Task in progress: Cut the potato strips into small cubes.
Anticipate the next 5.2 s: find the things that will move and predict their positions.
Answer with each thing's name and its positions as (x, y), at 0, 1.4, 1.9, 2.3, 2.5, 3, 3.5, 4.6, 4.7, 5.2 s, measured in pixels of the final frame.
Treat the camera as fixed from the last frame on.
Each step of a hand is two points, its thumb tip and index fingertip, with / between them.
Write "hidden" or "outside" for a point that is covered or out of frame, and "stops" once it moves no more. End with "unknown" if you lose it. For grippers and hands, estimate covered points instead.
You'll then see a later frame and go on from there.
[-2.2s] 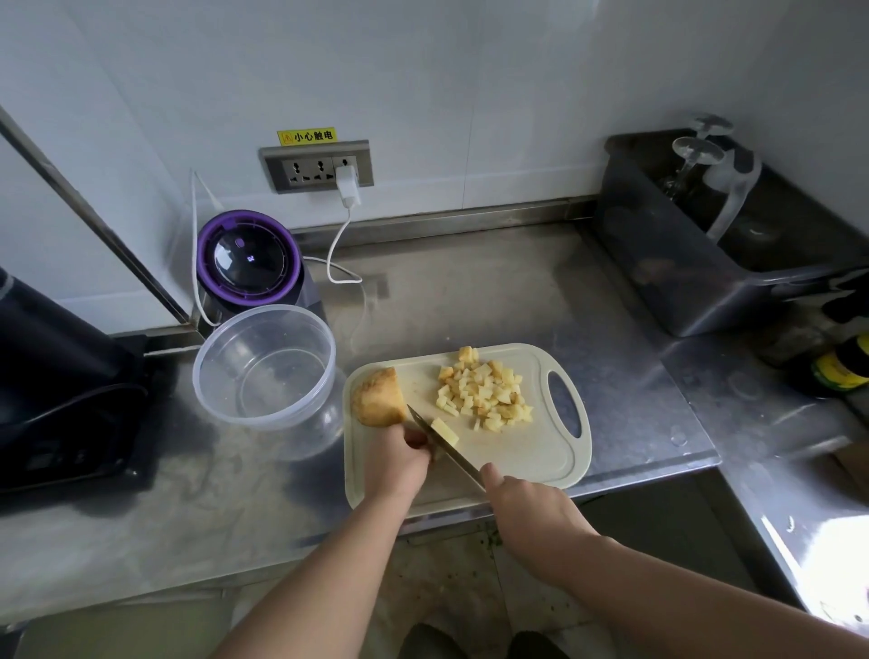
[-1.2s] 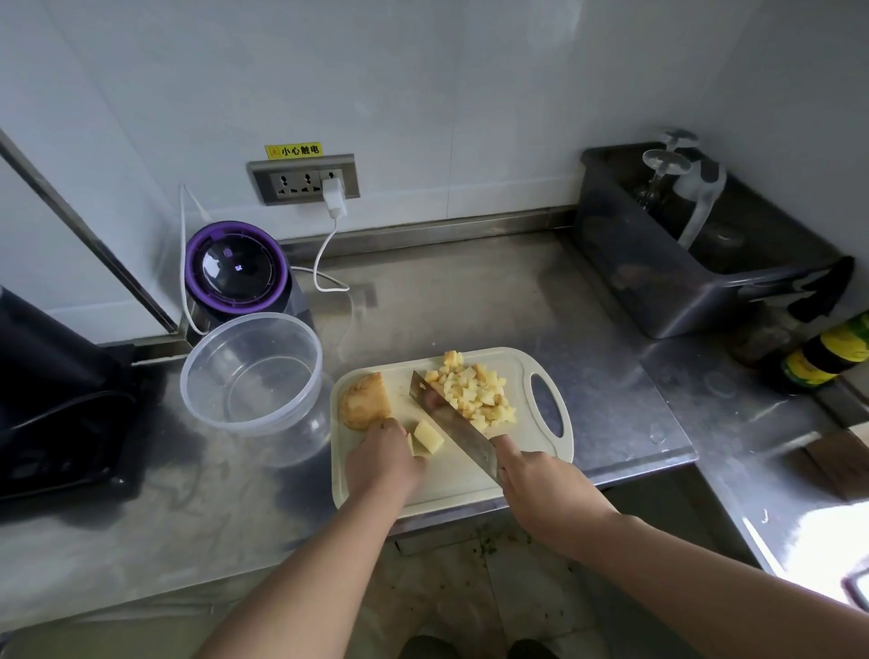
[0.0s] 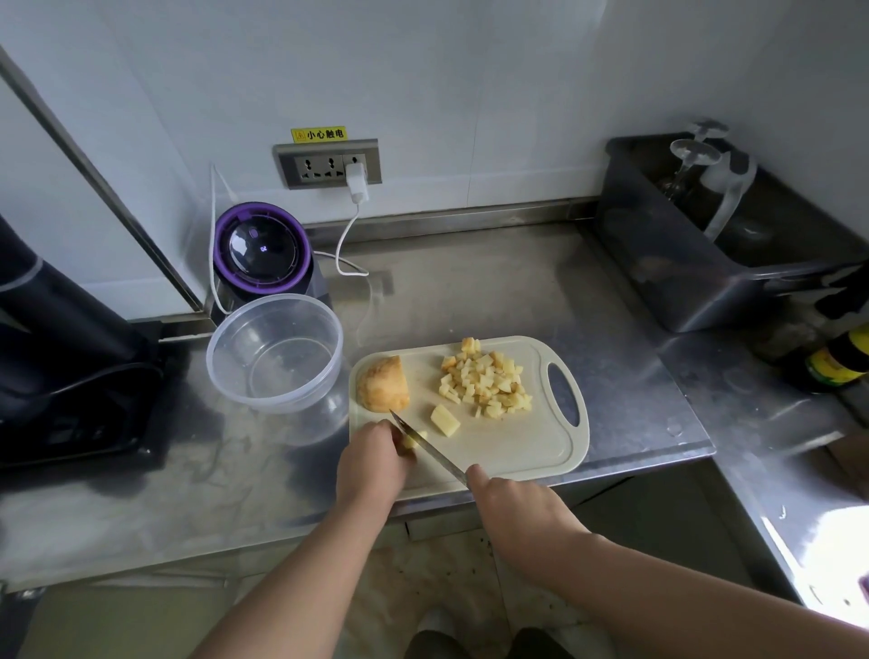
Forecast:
kitchen knife with black handle: (441, 459) (546, 378) (544, 385) (525, 401) (493, 428) (475, 442) (480, 434) (477, 434) (475, 439) (468, 451)
short pale potato strips: (445, 420) (445, 420) (445, 420) (449, 427) (435, 432) (434, 428) (438, 429) (435, 429) stops
small potato piece: (410, 440) (470, 373) hidden hidden hidden hidden hidden hidden hidden hidden
left hand: (404, 440)/(398, 436) (474, 370)/(468, 358) (446, 403)/(471, 389) (444, 422)/(448, 407) (438, 433)/(430, 413) (427, 434)/(424, 421) (435, 428)/(431, 415) (435, 431)/(430, 425) (434, 432)/(429, 423) (430, 433)/(421, 427)
right hand: (500, 506)/(471, 473) (580, 401)/(567, 355) (577, 413)/(566, 377) (566, 433)/(548, 404) (544, 466)/(521, 434) (523, 484)/(495, 455) (534, 471)/(500, 441) (524, 477)/(500, 454) (522, 479)/(498, 456) (529, 489)/(498, 468)

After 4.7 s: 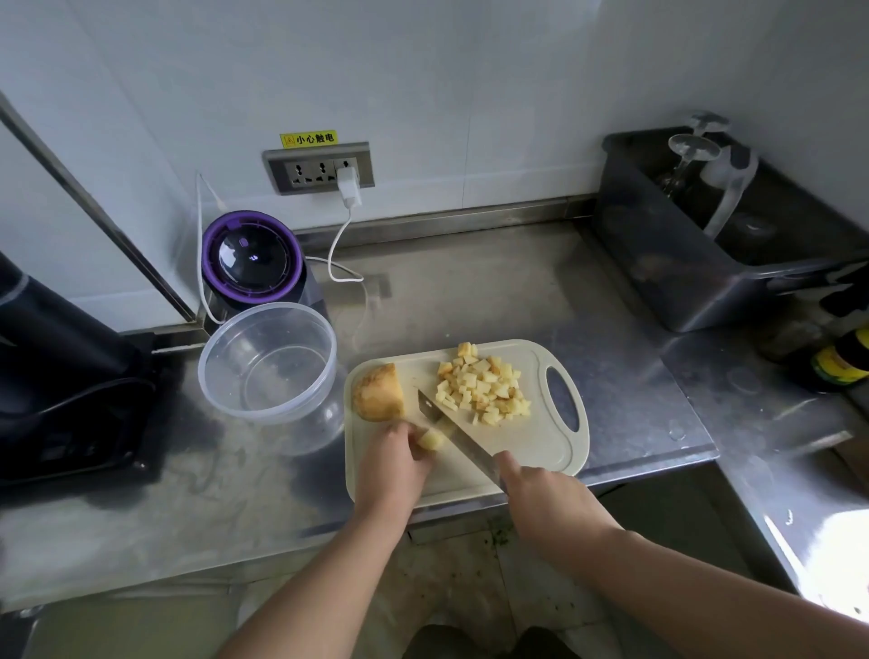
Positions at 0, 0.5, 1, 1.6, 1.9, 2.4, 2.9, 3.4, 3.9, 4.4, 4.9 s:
kitchen knife with black handle: (471, 448) (464, 461) (460, 464) (517, 430) (513, 414) (518, 392) (506, 365) (507, 385) (471, 427) (464, 435) (457, 437)
bundle of skin-on potato strips: (379, 399) (379, 399) (379, 399) (379, 399) (379, 399) (379, 399) (390, 382) (389, 420) (422, 436) stops
short pale potato strips: (430, 439) (427, 442) (430, 438) (462, 414) (471, 419) (471, 419) (471, 419) (471, 419) hidden hidden hidden
left hand: (431, 441)/(425, 432) (426, 442)/(418, 436) (425, 443)/(420, 434) (465, 413)/(456, 400) (427, 387)/(436, 372) (400, 349)/(422, 335) (408, 395)/(371, 367) (412, 426)/(374, 391) (429, 439)/(412, 412) (427, 431)/(411, 417) (424, 429)/(413, 420)
right hand: (520, 490)/(495, 466) (527, 500)/(495, 478) (516, 511)/(489, 476) (562, 466)/(538, 434) (582, 442)/(530, 403) (602, 449)/(558, 407) (554, 382)/(521, 362) (539, 391)/(506, 373) (517, 458)/(496, 431) (512, 471)/(486, 431) (510, 483)/(478, 432)

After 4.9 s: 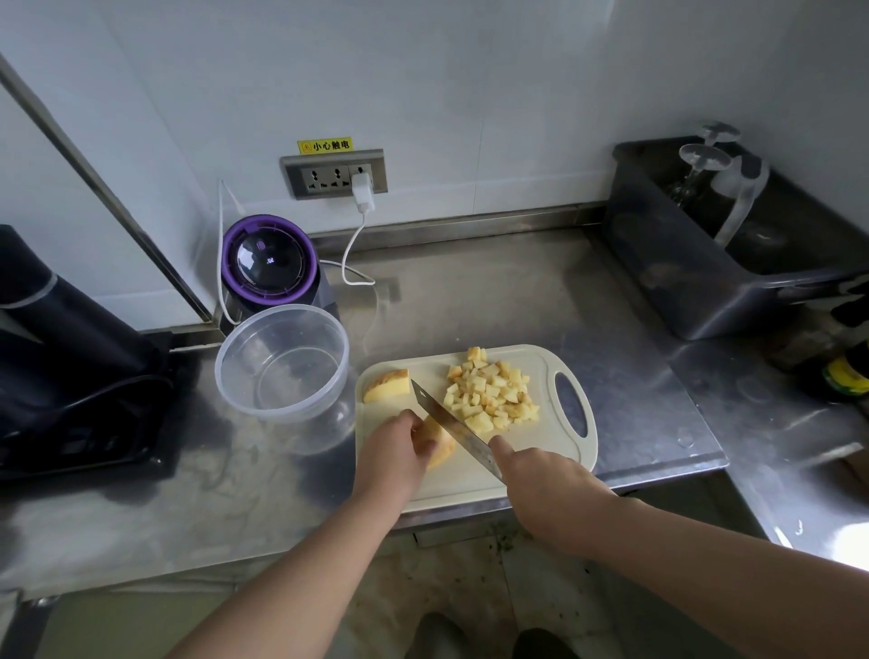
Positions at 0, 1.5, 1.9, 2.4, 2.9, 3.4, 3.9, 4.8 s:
kitchen knife with black handle: (467, 439) (474, 439) (468, 444) (461, 453) (465, 442) (458, 447) stops
left hand: (434, 431)/(423, 422) (429, 432)/(419, 424) (429, 433)/(420, 423) (425, 435)/(416, 430) (427, 435)/(417, 430) (420, 441)/(411, 435) stops
right hand: (519, 486)/(488, 435) (518, 487)/(494, 438) (517, 494)/(490, 447) (512, 506)/(480, 465) (511, 487)/(482, 447) (506, 495)/(477, 448) (499, 495)/(468, 447) (496, 498)/(472, 448)

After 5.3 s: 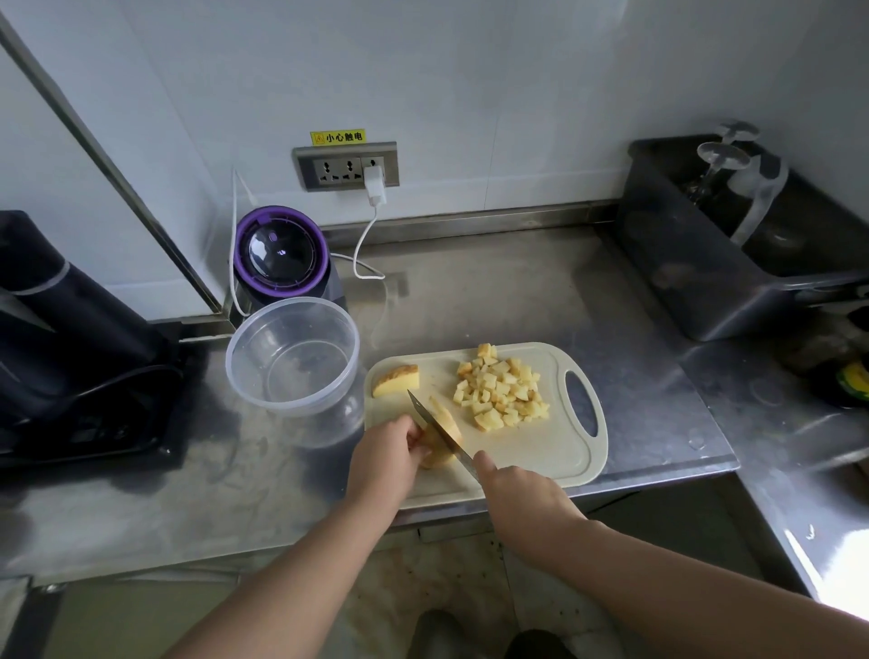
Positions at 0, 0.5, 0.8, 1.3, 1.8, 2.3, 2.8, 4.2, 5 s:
kitchen knife with black handle: (455, 447) (463, 437) (456, 448) (453, 446) (448, 452) (454, 440) (444, 446) stops
left hand: (426, 436)/(417, 428) (426, 443)/(416, 434) (425, 441)/(417, 435) (425, 440)/(416, 434) (421, 440)/(415, 432) (422, 443)/(411, 435) (426, 444)/(415, 439) (413, 444)/(407, 441) (417, 446)/(407, 445)
right hand: (497, 500)/(472, 450) (504, 490)/(479, 439) (501, 497)/(472, 440) (501, 496)/(470, 439) (486, 505)/(460, 447) (496, 488)/(471, 433) (496, 502)/(463, 439) (477, 505)/(452, 446) (479, 502)/(454, 437)

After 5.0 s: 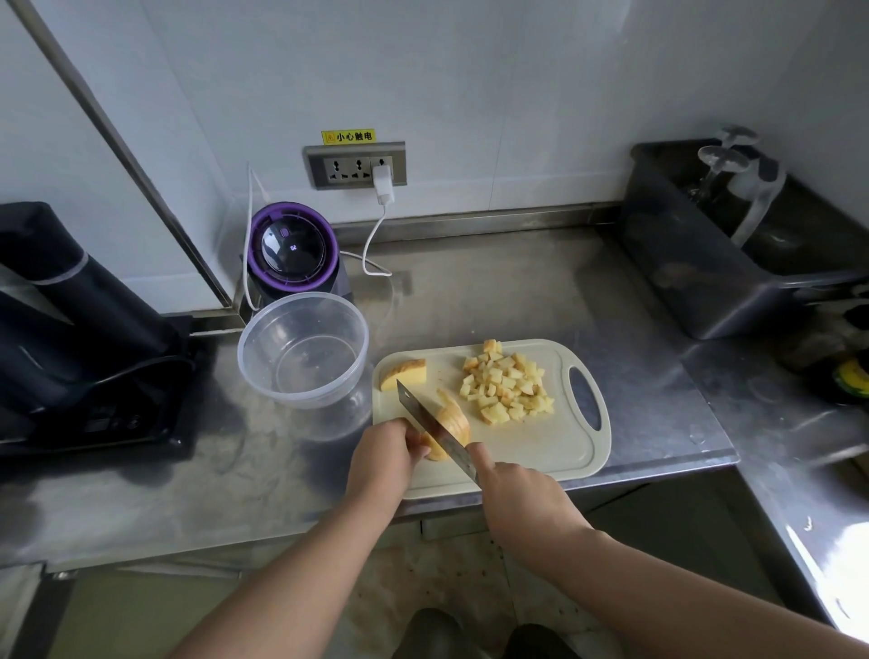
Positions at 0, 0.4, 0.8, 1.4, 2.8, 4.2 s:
kitchen knife with black handle: (448, 442) (443, 444) (447, 454) (442, 450) (449, 443) (561, 448)
potato end strip: hidden hidden hidden hidden (429, 448) (507, 454)
left hand: (425, 438)/(415, 437) (426, 440)/(416, 439) (418, 436)/(412, 433) (419, 442)/(413, 444) (422, 444)/(415, 443) (503, 452)/(497, 450)
right hand: (487, 491)/(463, 428) (486, 496)/(460, 434) (487, 507)/(465, 456) (486, 498)/(461, 441) (492, 489)/(469, 443) (612, 490)/(591, 454)

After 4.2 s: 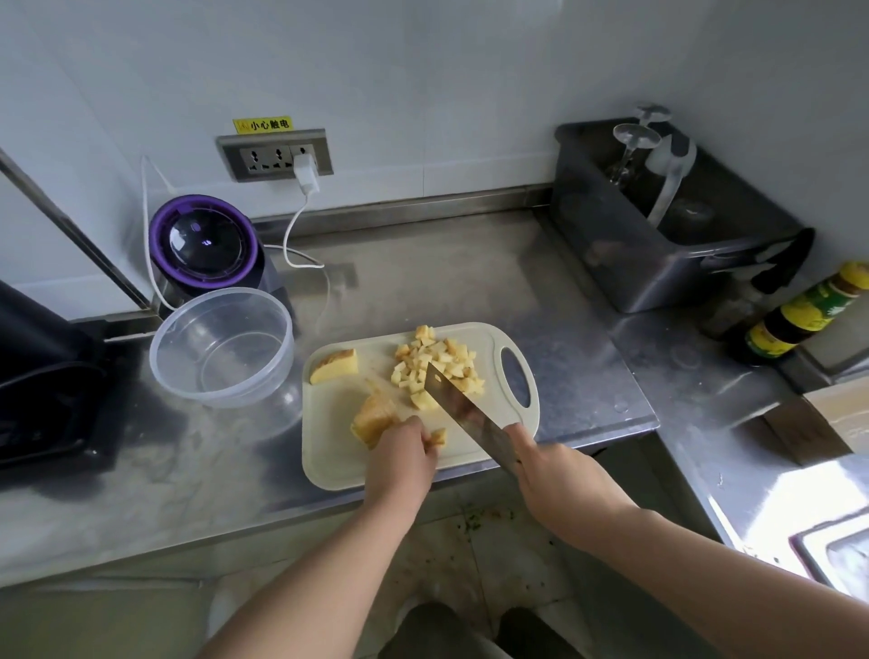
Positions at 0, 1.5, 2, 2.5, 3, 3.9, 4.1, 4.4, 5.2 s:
kitchen knife with black handle: (481, 427) (483, 452) (505, 401) (499, 411) (485, 440) (501, 421) (506, 405) (518, 383) (507, 368)
potato end strip: (436, 438) (434, 439) (442, 437) (443, 429) (438, 431) (448, 416) (465, 407) (468, 410) (453, 408)
left hand: (432, 435)/(426, 434) (441, 432)/(433, 438) (438, 436)/(444, 414) (451, 428)/(437, 422) (441, 428)/(436, 432) (451, 416)/(446, 420) (456, 402)/(451, 406) (474, 402)/(459, 391) (428, 358)/(435, 357)
right hand: (529, 462)/(509, 430) (545, 479)/(508, 443) (561, 412)/(537, 393) (545, 425)/(523, 400) (542, 461)/(515, 437) (563, 442)/(536, 428) (572, 428)/(542, 412) (588, 412)/(567, 402) (547, 384)/(529, 364)

